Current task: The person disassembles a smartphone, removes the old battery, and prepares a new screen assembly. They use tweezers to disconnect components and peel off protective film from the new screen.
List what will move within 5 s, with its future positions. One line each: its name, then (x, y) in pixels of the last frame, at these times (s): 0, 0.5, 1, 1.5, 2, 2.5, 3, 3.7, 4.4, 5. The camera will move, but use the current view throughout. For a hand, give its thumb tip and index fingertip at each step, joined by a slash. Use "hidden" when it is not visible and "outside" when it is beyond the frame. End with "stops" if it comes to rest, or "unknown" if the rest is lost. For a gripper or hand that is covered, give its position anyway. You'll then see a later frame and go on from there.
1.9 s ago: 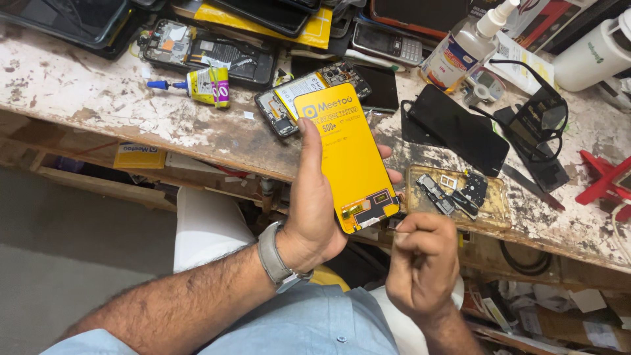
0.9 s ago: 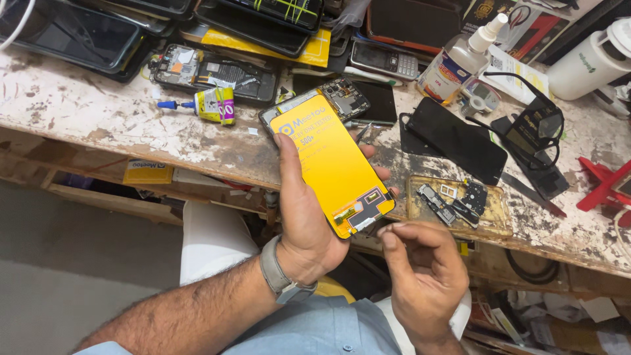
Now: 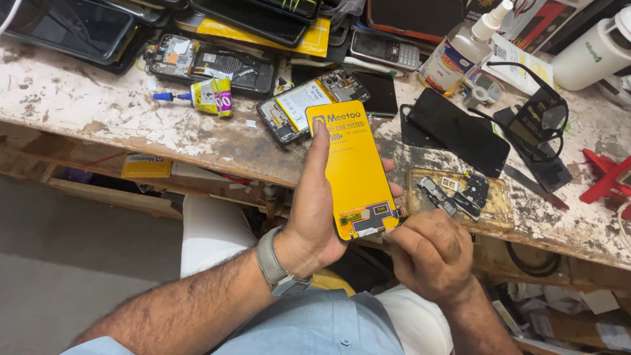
yellow phone screen assembly: (352, 170) (351, 168) (345, 163) (349, 166) (340, 157) (337, 153) (344, 160) (327, 161) (316, 153) (308, 151)
left hand: (313, 127)/(374, 141) (309, 130)/(373, 141) (297, 127)/(364, 135) (308, 126)/(370, 138) (303, 130)/(361, 134) (291, 122)/(355, 126) (291, 142)/(370, 143) (265, 137)/(355, 139) (263, 156)/(346, 128) (257, 160)/(349, 135)
right hand: (388, 228)/(393, 231) (386, 231)/(402, 231) (393, 240)/(404, 242) (393, 225)/(393, 224) (378, 219)/(386, 221) (399, 212)/(420, 213) (415, 210)/(438, 197) (420, 203)/(433, 191) (366, 227)/(378, 213) (358, 229)/(368, 218)

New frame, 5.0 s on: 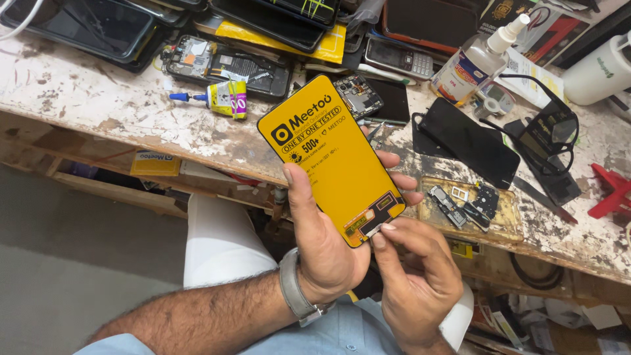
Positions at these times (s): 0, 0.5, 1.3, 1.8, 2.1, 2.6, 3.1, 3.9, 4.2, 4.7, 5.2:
yellow phone screen assembly: (331, 162) (329, 161) (324, 163) (332, 169) (327, 166) (327, 167) (330, 167) (332, 169) (336, 170) (344, 173) (344, 171)
left hand: (280, 169)/(373, 147) (277, 170)/(364, 137) (278, 176)/(368, 149) (290, 186)/(379, 163) (287, 181)/(373, 155) (286, 176)/(367, 156) (287, 173)/(365, 152) (291, 170)/(370, 155) (295, 166)/(371, 156) (307, 172)/(387, 171) (305, 163)/(381, 161)
right hand: (375, 240)/(387, 230) (375, 243)/(387, 229) (374, 244)/(389, 227) (378, 239)/(384, 232) (376, 243)/(386, 232) (367, 242)/(378, 233) (364, 244)/(372, 235) (371, 242)/(384, 229) (378, 238)/(385, 232) (382, 240)/(388, 237) (377, 250)/(385, 247)

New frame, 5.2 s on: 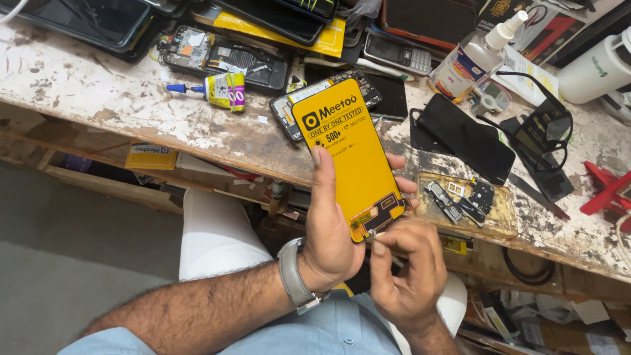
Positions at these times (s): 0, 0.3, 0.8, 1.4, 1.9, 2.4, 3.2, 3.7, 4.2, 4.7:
yellow phone screen assembly: (349, 160) (348, 157) (347, 156) (351, 155) (350, 158) (342, 149) (332, 136) (339, 135) (335, 127) (342, 133)
left hand: (310, 151)/(385, 151) (307, 149)/(382, 147) (305, 143)/(379, 144) (316, 146)/(383, 148) (314, 140)/(380, 143) (295, 127)/(365, 127) (277, 109)/(350, 109) (277, 107)/(356, 106) (277, 112)/(361, 106) (296, 123)/(376, 124)
right hand: (379, 239)/(387, 236) (375, 237)/(397, 225) (370, 235)/(379, 231) (369, 228)/(375, 223) (367, 226)/(375, 227) (405, 207)/(418, 209) (404, 155)/(414, 158) (413, 156)/(414, 144) (372, 214)/(390, 214) (363, 218)/(365, 202)

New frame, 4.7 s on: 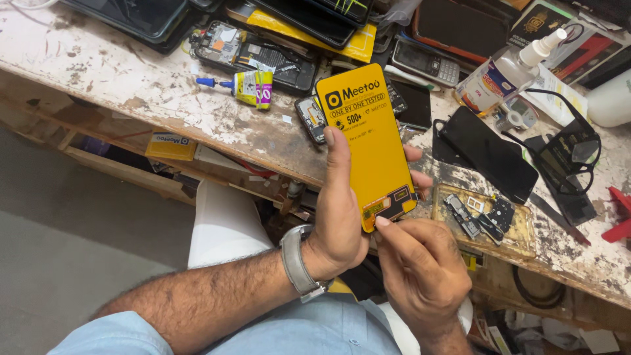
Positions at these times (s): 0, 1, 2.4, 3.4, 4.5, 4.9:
yellow phone screen assembly: (367, 148) (357, 152) (353, 154) (370, 166) (376, 163) (377, 163)
left hand: (322, 135)/(402, 142) (317, 156)/(397, 141) (316, 174)/(396, 147) (315, 145)/(396, 147) (318, 145)/(412, 156) (321, 139)/(413, 154)
right hand: (380, 234)/(384, 220) (399, 234)/(420, 231) (395, 232)/(418, 219) (390, 239)/(410, 222) (385, 252)/(394, 248) (389, 248)/(404, 241)

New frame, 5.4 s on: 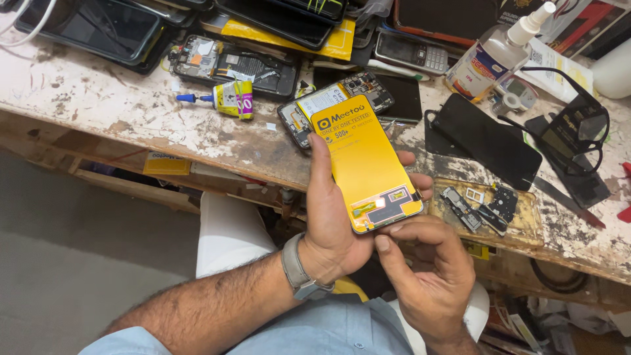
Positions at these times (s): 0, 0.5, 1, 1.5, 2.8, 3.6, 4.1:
yellow phone screen assembly: (367, 164) (374, 161) (362, 178) (365, 260) (369, 241) (373, 254) (372, 257)
flat metal blade with reddish handle: (569, 202) (569, 202) (569, 202) (569, 202) (540, 175) (431, 215) (419, 211)
left hand: (307, 139)/(388, 141) (312, 136)/(392, 140) (335, 220)/(365, 170) (377, 256)/(390, 247) (387, 230)/(399, 224) (386, 245)/(395, 232) (385, 245)/(395, 235)
right hand: (383, 244)/(398, 231) (385, 242)/(401, 228) (425, 225)/(443, 217) (429, 227)/(431, 215) (552, 184)/(553, 183) (431, 226)/(435, 208) (423, 222)/(427, 204)

